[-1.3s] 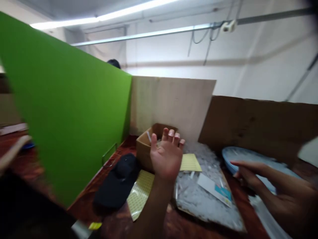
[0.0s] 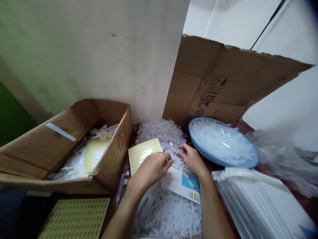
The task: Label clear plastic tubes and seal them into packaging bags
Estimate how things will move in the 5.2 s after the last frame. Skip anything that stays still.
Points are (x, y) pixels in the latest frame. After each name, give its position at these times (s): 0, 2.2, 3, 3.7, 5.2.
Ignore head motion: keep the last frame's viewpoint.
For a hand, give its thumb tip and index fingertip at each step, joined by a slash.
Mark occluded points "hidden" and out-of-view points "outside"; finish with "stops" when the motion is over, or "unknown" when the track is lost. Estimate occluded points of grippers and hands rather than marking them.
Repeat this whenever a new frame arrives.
small translucent plastic tip: hidden hidden (162, 148) (165, 148) (179, 140)
left hand: (173, 161)/(170, 167) (165, 159)/(170, 158) (168, 149)/(166, 150) (167, 151)/(168, 146) (180, 144)/(180, 137)
right hand: (182, 153)/(178, 149) (177, 158)/(177, 160) (205, 136)/(198, 137) (207, 140)/(205, 146) (186, 141)/(187, 141)

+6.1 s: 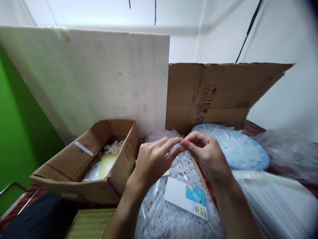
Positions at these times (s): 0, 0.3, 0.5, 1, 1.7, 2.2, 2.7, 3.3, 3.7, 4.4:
clear plastic tube: (187, 157) (191, 163) (173, 173) (183, 164) (189, 138) (195, 139) (179, 141) (177, 145) (176, 144) (172, 148)
small translucent plastic tip: (163, 142) (161, 142) (157, 140) (156, 141) (154, 139) (175, 139) (173, 142) (173, 145) (172, 144) hidden
left hand: (182, 149)/(181, 142) (169, 138)/(168, 136) (164, 137)/(162, 136) (164, 137)/(162, 139) (163, 137)/(163, 136) (172, 143)/(172, 140) (171, 145)/(168, 149) (172, 149)/(169, 151) (175, 147)/(175, 141) (169, 149)/(173, 146)
right hand: (182, 141)/(183, 145) (169, 155)/(160, 146) (153, 170)/(158, 179) (166, 158)/(154, 147) (183, 141)/(181, 131) (184, 139)/(187, 135) (179, 143)/(179, 138) (175, 144)/(175, 147) (177, 139)/(180, 153) (170, 144)/(171, 155)

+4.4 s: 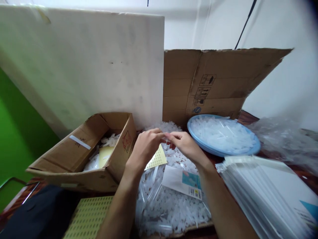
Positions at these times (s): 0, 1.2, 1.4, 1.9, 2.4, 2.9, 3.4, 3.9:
yellow sticker sheet: (157, 158) (157, 128) (169, 129) (169, 128) (168, 130) (170, 132) (170, 133) (169, 136)
clear plastic tube: (167, 138) (186, 133) stops
left hand: (165, 139)/(168, 136) (168, 133)/(170, 131) (170, 132)/(171, 130) (170, 133)/(171, 133) (171, 134)/(170, 134) (170, 134)/(171, 134) (169, 134)/(169, 134) (167, 133)/(168, 135)
right hand: (166, 134)/(167, 144) (170, 131)/(168, 134) (173, 130)/(170, 133) (174, 131)/(173, 136) (173, 133)/(171, 136) (173, 133)/(171, 137) (174, 133)/(172, 137) (171, 132)/(168, 135)

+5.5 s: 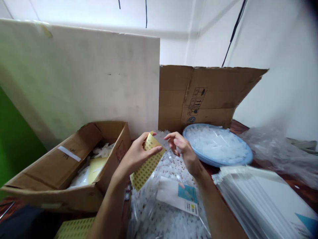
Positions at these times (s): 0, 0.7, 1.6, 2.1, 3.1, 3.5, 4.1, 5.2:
yellow sticker sheet: (147, 163) (148, 162) (150, 169) stops
clear packaging bag with white and blue card: (178, 196) (178, 196) (156, 132) (147, 130) (161, 136) (165, 138) (142, 135) (151, 133)
clear plastic tube: hidden (191, 144) (189, 130) (178, 133) (163, 140) (168, 143) (148, 137) (154, 137)
small translucent plastic tip: hidden hidden (180, 129) (165, 130) hidden hidden hidden hidden
white adhesive backing strip: hidden hidden (177, 148) (172, 133) (188, 138) (192, 152) (171, 134) (177, 132)
left hand: (163, 148)/(158, 136) (164, 162)/(162, 140) (155, 135)/(151, 136) (148, 132)/(144, 134) (158, 133)/(160, 129) (167, 139)/(166, 140) (145, 133)/(142, 132) (145, 129)/(149, 127)

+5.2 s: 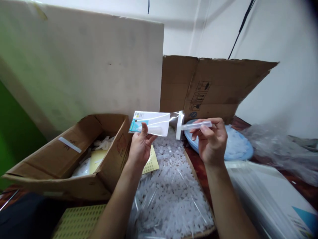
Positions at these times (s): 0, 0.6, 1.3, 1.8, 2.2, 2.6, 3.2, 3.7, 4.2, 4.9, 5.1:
clear packaging bag with white and blue card: (153, 124) (161, 125) (161, 124) (164, 125) (165, 125) (164, 124) (175, 159) (173, 164) (175, 164) (179, 161) (175, 162)
clear plastic tube: (155, 129) (162, 131) (160, 129) (162, 130) (163, 130) hidden hidden hidden hidden hidden hidden
clear plastic tube: (195, 125) (180, 124) (161, 122) (162, 122) (163, 123) hidden hidden hidden hidden hidden hidden
white adhesive backing strip: (179, 125) (192, 136) (192, 132) (195, 131) (194, 131) (184, 101) (169, 127) (165, 131) (161, 135) (108, 135) (85, 147)
left hand: (147, 121)/(150, 119) (153, 122)/(159, 125) (155, 122)/(158, 120) (155, 123)/(158, 121) (156, 123)/(161, 120) (164, 135)/(167, 125) (166, 142)/(177, 135) (166, 138)/(170, 138) (162, 133)/(163, 135) (98, 128)/(95, 129) (79, 136)/(74, 141)
right hand: (199, 126)/(204, 124) (192, 125)/(199, 123) (177, 131)/(171, 126) (176, 131)/(171, 132) (179, 130)/(172, 134) (194, 120)/(186, 122) (173, 132)/(172, 134) (166, 139)/(163, 143) (165, 138)/(159, 142) (172, 134)/(167, 139) (170, 136)/(165, 140)

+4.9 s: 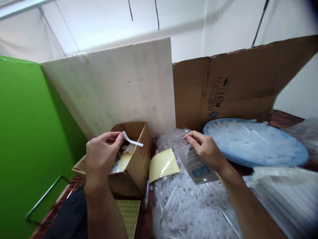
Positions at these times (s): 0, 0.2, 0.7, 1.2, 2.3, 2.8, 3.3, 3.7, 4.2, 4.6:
clear packaging bag with white and blue card: (197, 163) (194, 165) (184, 160) (180, 150) (182, 115) (180, 116) (181, 113) (181, 116) (172, 124) (178, 132)
white adhesive backing strip: (132, 140) (117, 150) hidden hidden hidden hidden hidden hidden hidden hidden
left hand: (124, 135)/(122, 136) (112, 141)/(109, 146) (184, 146)/(183, 143) (178, 133)/(181, 135) (175, 132)/(173, 135) (173, 131)/(172, 130) (171, 130)/(170, 133) (172, 130)/(169, 135) (170, 132)/(170, 134) (172, 136)/(173, 141)

